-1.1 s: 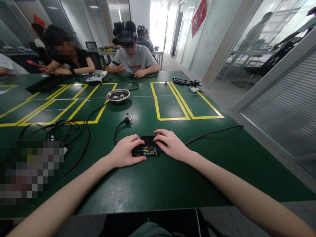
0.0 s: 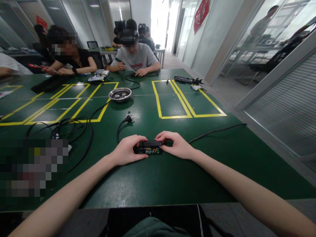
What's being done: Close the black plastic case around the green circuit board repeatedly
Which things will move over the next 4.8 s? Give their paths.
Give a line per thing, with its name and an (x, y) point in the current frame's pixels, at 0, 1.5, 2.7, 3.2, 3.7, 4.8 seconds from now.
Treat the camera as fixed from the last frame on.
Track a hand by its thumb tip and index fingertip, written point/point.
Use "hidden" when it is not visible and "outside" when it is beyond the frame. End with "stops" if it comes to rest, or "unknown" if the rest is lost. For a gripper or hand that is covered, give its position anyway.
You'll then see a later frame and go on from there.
black plastic case lid: (152, 144) (153, 147) (154, 148) (152, 145) (153, 147) (185, 112)
black plastic case base: (152, 154) (153, 152) (156, 153) (153, 150) (153, 151) (183, 115)
left hand: (146, 156)/(147, 143) (149, 152)/(151, 144) (153, 150)/(149, 148) (152, 153)/(147, 150) (153, 152)/(152, 147) (147, 145)/(151, 138)
right hand: (160, 147)/(157, 145) (159, 150)/(151, 143) (156, 154)/(150, 144) (157, 154)/(153, 144) (155, 153)/(155, 146) (182, 116)/(183, 106)

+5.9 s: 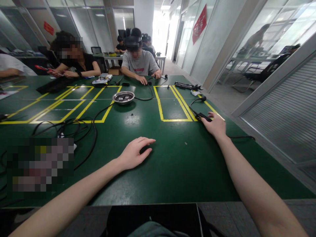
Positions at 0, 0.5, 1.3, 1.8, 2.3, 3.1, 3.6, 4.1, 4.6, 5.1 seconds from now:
green circuit board with black power cord: hidden (203, 120) (206, 116) (200, 119) (161, 154) (158, 148) stops
black plastic case lid: (204, 117) (208, 116) hidden hidden (155, 145) (155, 137) stops
black plastic case base: (202, 120) (202, 123) (200, 119) (195, 120) (158, 160) (159, 160) stops
left hand: (150, 149)/(155, 143) (150, 150)/(156, 144) (151, 151)/(155, 149) (151, 152)/(155, 151) (152, 157)/(154, 151) (149, 150)/(149, 148) (150, 148)/(151, 144) stops
right hand: (202, 118)/(206, 114) (215, 114)/(212, 115) (200, 117)/(206, 112) (193, 122)/(197, 120) (157, 166)/(153, 154) (157, 158)/(156, 143) (155, 157)/(155, 139) (156, 158)/(155, 141) (158, 157)/(159, 141) (156, 156)/(158, 142)

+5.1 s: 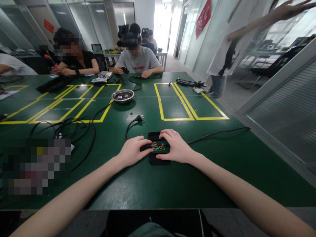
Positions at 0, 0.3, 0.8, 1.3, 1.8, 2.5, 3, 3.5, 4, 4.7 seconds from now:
black plastic case base: (159, 159) (160, 157) (158, 155) (158, 154) (157, 155) (157, 155) (159, 149) stops
left hand: (151, 150)/(151, 144) (151, 148)/(151, 143) (150, 145)/(151, 140) (151, 144)/(151, 139) (149, 144)/(150, 140) (144, 141)/(132, 149) (144, 140)/(140, 145) (145, 141)/(140, 147) (148, 145)/(150, 145) (149, 146)/(148, 149)
right hand: (156, 157)/(159, 142) (157, 153)/(160, 140) (155, 150)/(157, 137) (155, 149)/(156, 135) (168, 143)/(168, 139) (169, 150)/(172, 152) (170, 139)/(173, 143) (170, 140)/(175, 145) (167, 143)/(168, 145) (166, 143)/(167, 146)

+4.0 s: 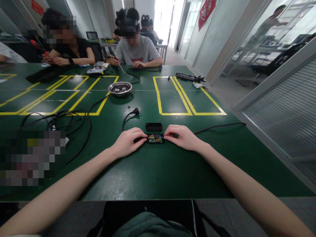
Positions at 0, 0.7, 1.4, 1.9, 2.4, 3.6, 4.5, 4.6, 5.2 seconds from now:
black plastic case lid: (154, 126) (154, 126) (155, 130) (155, 132) (157, 134) (156, 138) (157, 139) stops
left hand: (145, 139)/(147, 139) (146, 140)/(145, 143) (149, 145)/(152, 133) (148, 145)/(152, 127) (148, 145)/(153, 130) (149, 144)/(150, 136) (150, 143)/(150, 137) (151, 144)/(149, 140) (154, 147)/(154, 136)
right hand: (164, 137)/(165, 140) (163, 137)/(163, 141) (163, 133)/(159, 130) (162, 134)/(160, 132) (162, 137)/(161, 134) (166, 146)/(160, 139) (161, 142)/(156, 137) (161, 143)/(157, 138) (156, 147)/(155, 139)

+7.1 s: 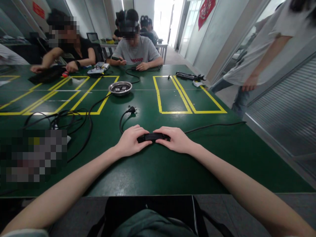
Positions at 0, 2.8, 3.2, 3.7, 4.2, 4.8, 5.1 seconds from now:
green circuit board with black power cord: hidden (213, 111) (214, 110) (219, 107) (194, 122) (157, 145) (157, 142)
black plastic case base: (154, 140) (213, 115) (210, 113) (208, 112) (190, 130) (161, 158) (160, 156)
left hand: (151, 141)/(148, 137) (148, 141)/(151, 139) (149, 142)/(151, 139) (148, 142)/(151, 139) (149, 142)/(152, 139) (152, 151)/(151, 143) (150, 144)/(151, 141)
right hand: (155, 141)/(152, 135) (215, 110)/(222, 105) (208, 111)/(210, 112) (213, 109)/(217, 105) unknown

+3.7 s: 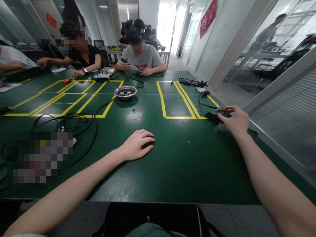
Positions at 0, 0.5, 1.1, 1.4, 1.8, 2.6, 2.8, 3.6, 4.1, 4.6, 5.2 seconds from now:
green circuit board with black power cord: (223, 113) (199, 127) (161, 149) (161, 146) (161, 146) (160, 146) (161, 145) (160, 144) stops
black plastic case lid: hidden hidden (157, 139) (157, 136) (156, 135) (156, 135) (156, 135) (157, 133) (157, 133) stops
black plastic case base: (212, 118) (194, 135) (165, 163) (164, 161) (164, 161) (163, 157) (162, 156) (164, 156) (161, 155) (161, 153) (161, 152)
left hand: (152, 146)/(155, 143) (153, 146)/(156, 143) (156, 156)/(155, 147) (154, 148)/(155, 145) (154, 146)/(155, 146) (154, 145)/(154, 144) (153, 144)/(154, 143) (153, 144)/(153, 142) stops

